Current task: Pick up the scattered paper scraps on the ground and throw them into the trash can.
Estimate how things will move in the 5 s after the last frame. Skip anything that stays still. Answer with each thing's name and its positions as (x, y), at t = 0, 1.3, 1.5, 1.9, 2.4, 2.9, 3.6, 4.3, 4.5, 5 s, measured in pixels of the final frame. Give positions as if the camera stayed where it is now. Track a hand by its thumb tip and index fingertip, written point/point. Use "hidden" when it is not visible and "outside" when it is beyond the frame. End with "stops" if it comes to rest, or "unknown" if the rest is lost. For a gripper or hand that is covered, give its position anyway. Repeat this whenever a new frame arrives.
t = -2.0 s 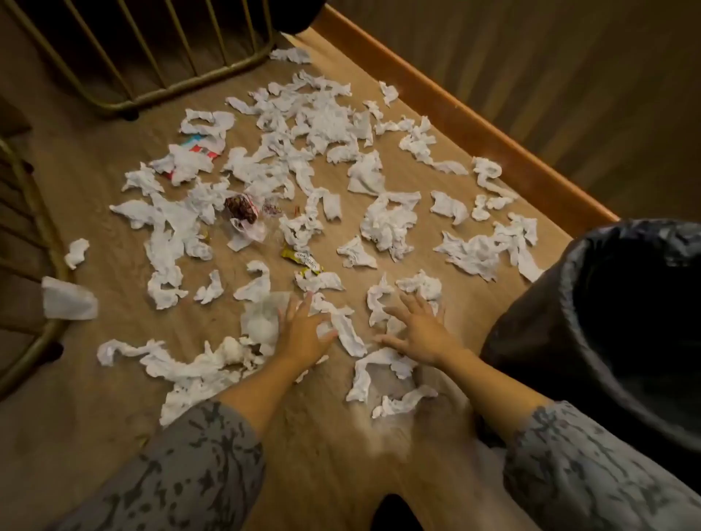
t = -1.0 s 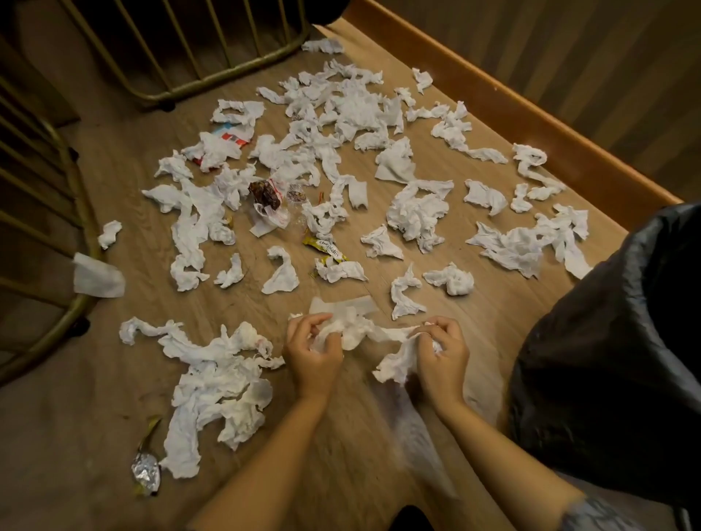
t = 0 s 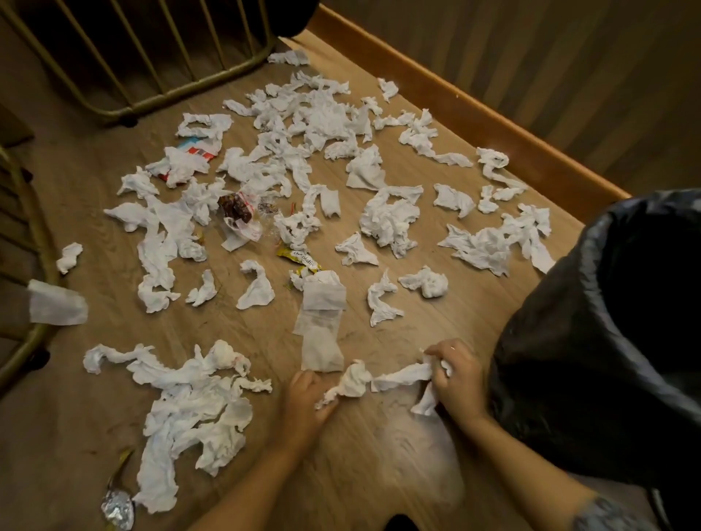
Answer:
small wad of white tissue scraps: (346, 384) (653, 198) outside hidden hidden hidden hidden hidden hidden hidden
bunch of twisted white tissue strips: (418, 380) outside outside hidden hidden hidden hidden hidden hidden hidden
bunch of tissue strips with foil scrap: (153, 370) (153, 370) (153, 370) (153, 370) (153, 370) (153, 370) (168, 385) (154, 382) (181, 400) (139, 399)
clump of white tissue scraps: (192, 425) (192, 425) (192, 425) (192, 425) (192, 425) (192, 425) (231, 421) (227, 367) (234, 387) (230, 357)
left hand: (341, 390)/(335, 388) outside outside (626, 211)/(622, 210) (239, 245)/(239, 241) (135, 425)/(116, 417) (166, 445)/(181, 435) (165, 353)/(156, 377) (206, 399)/(188, 405) (148, 392)/(142, 377)
right hand: (440, 365)/(427, 355) outside outside outside (234, 265)/(238, 271) (163, 425)/(172, 376) (253, 420)/(234, 407) (215, 382)/(206, 356) (221, 415)/(218, 393) (229, 363)/(218, 348)

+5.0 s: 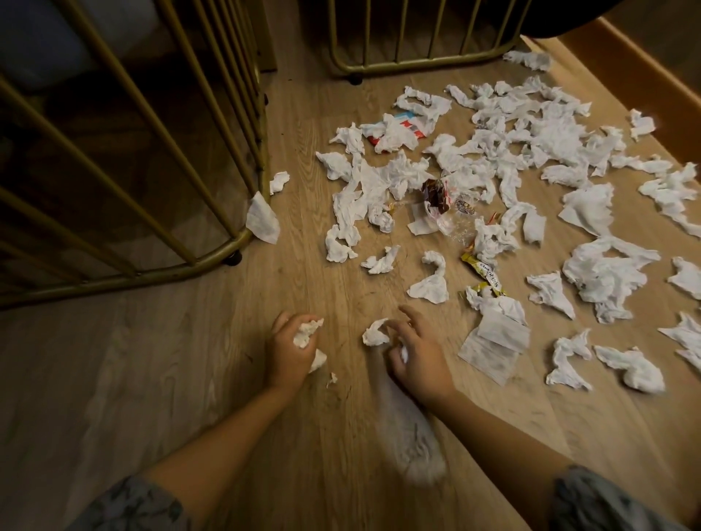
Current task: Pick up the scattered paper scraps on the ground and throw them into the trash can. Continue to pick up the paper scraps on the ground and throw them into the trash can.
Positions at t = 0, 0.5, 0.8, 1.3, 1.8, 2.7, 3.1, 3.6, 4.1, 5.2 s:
bunch of tissue strips with foil scrap: (308, 337) (328, 380) (350, 269) (552, 29) (610, 13) outside outside hidden hidden hidden
clump of white tissue scraps: (386, 337) (391, 361) (426, 270) (674, 58) outside outside outside hidden hidden hidden
left hand: (313, 334)/(316, 318) (341, 380)/(333, 381) (353, 273)/(371, 260) outside/(619, 20) outside outside outside outside (357, 213)/(360, 198) (366, 253)/(352, 210)
right hand: (392, 345)/(387, 326) (379, 356)/(379, 351) (421, 269)/(418, 267) (688, 34)/(681, 40) outside unknown

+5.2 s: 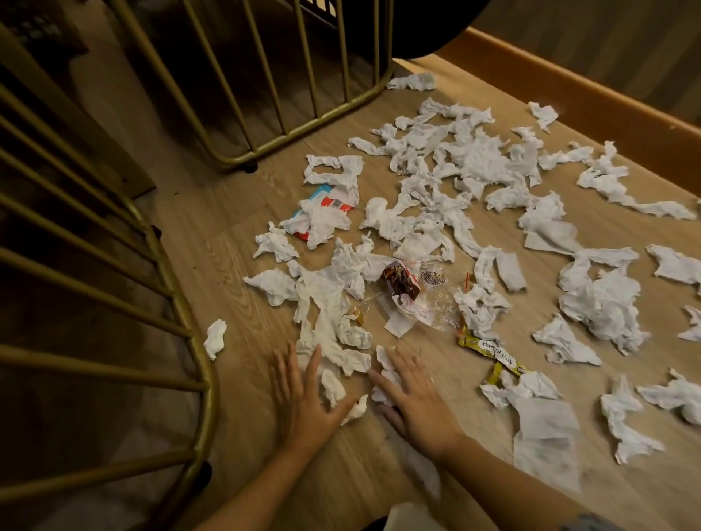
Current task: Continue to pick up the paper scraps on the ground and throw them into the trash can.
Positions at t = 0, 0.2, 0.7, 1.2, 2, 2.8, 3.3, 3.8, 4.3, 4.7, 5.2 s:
handful of torn white tissues: (329, 339) (337, 341) (289, 330) (268, 347) (287, 307) (352, 264) (382, 231) (620, 128) outside hidden hidden
large bunch of white tissues: (357, 264) (357, 264) (357, 264) (357, 264) (347, 276) (413, 254) (478, 230) outside outside hidden hidden
left hand: (358, 394)/(318, 344) (345, 365)/(343, 346) (246, 316)/(251, 320) (256, 341)/(249, 322) (295, 300)/(283, 298) (354, 272)/(355, 246) (388, 239)/(390, 230) (629, 130)/(653, 123) outside unknown
right hand: (374, 400)/(370, 368) (393, 388)/(384, 372) (363, 327)/(349, 307) (317, 385)/(312, 377) (322, 308)/(333, 280) (430, 220)/(452, 248) (516, 213)/(509, 194) outside outside unknown

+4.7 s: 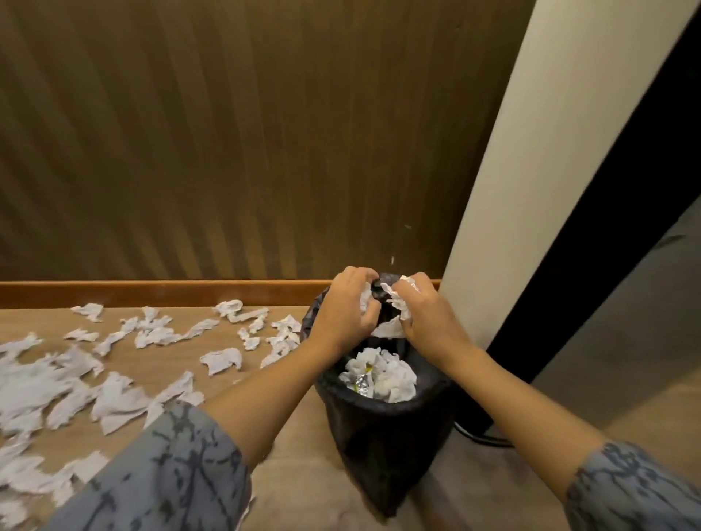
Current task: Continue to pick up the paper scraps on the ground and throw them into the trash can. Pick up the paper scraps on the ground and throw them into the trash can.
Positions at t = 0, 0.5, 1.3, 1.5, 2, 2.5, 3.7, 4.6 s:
bunch of tissue with yellow wrapper: outside outside outside outside outside (125, 492) (108, 489) (149, 478)
white tissue sheet bunched with scraps: outside outside outside outside outside outside (194, 513) (189, 448)
left hand: (373, 297)/(376, 283) (319, 326)/(321, 306) (111, 477)/(123, 462) outside/(111, 501) outside/(110, 520) (112, 505)/(124, 463) (76, 467)/(96, 495) (153, 481)/(128, 485)
right hand: (406, 308)/(393, 299) (360, 354)/(356, 310) (121, 434)/(133, 409) (152, 471)/(168, 449) outside (175, 517)/(164, 524) (183, 506)/(184, 503) (191, 444)/(190, 422)

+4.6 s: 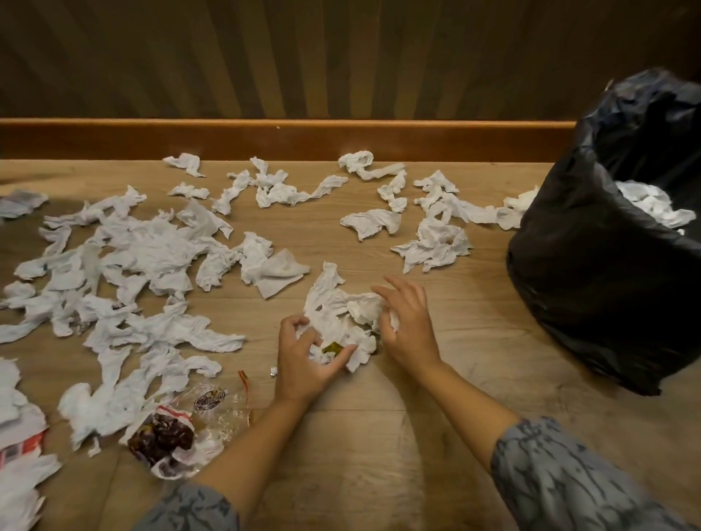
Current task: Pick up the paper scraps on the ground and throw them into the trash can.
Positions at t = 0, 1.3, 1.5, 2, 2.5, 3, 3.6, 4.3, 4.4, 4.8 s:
bunch of tissue with yellow wrapper: (326, 342) (306, 260) (334, 182) (618, 80) (691, 215) stops
white tissue sheet bunched with scraps: (378, 314) (388, 281) (413, 208) outside outside hidden hidden hidden hidden hidden
small bunch of crumpled white tissue: (371, 222) (371, 222) (371, 222) (371, 222) (371, 222) (371, 222) (371, 222) (371, 222) (371, 222) (389, 197)
left hand: (346, 346)/(320, 348) (343, 254)/(318, 258) (364, 170)/(345, 177) (670, 83)/(655, 77) outside (549, 111)/(552, 106) (361, 152)/(367, 147) (371, 243)/(364, 217) (383, 242)/(366, 210) (413, 203)/(379, 163)
right hand: (385, 310)/(376, 287) (378, 287)/(388, 278) (407, 218)/(397, 190) outside outside (624, 93)/(616, 80) (461, 143)/(460, 121) (405, 242)/(448, 195) (406, 241)/(448, 192) (402, 229)/(433, 191)

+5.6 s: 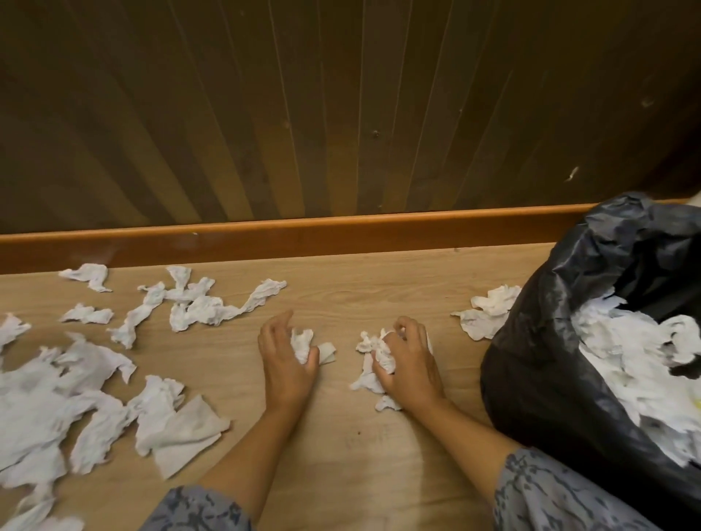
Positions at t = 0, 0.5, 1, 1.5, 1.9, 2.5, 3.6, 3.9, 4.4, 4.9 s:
small bunch of crumpled white tissue: (309, 348) (301, 420) (287, 348) (563, 290) outside hidden hidden hidden hidden hidden
crumpled wad of white tissues: (378, 359) (378, 405) (407, 342) outside outside hidden hidden hidden hidden hidden
small crumpled white tissue: (489, 312) (489, 312) (489, 312) hidden hidden hidden (490, 297) (407, 316) (382, 354) (296, 423)
creased white tissue piece: (175, 425) (175, 425) (175, 425) (175, 425) (175, 425) (175, 425) (175, 425) (175, 425) (171, 412) (223, 460)
left hand: (312, 349)/(296, 315) (316, 415)/(314, 407) (336, 329)/(328, 345) (620, 247)/(638, 272) outside (419, 305)/(416, 268) (306, 371)/(302, 351) (307, 378)/(305, 358) (222, 417)/(184, 398) (244, 446)/(232, 451)
right hand: (376, 362)/(383, 347) (341, 414)/(373, 394) (375, 338)/(371, 292) outside outside (475, 316)/(490, 273) (445, 322)/(453, 301) (400, 340)/(400, 306) (385, 367)/(390, 348) (302, 425)/(290, 431)

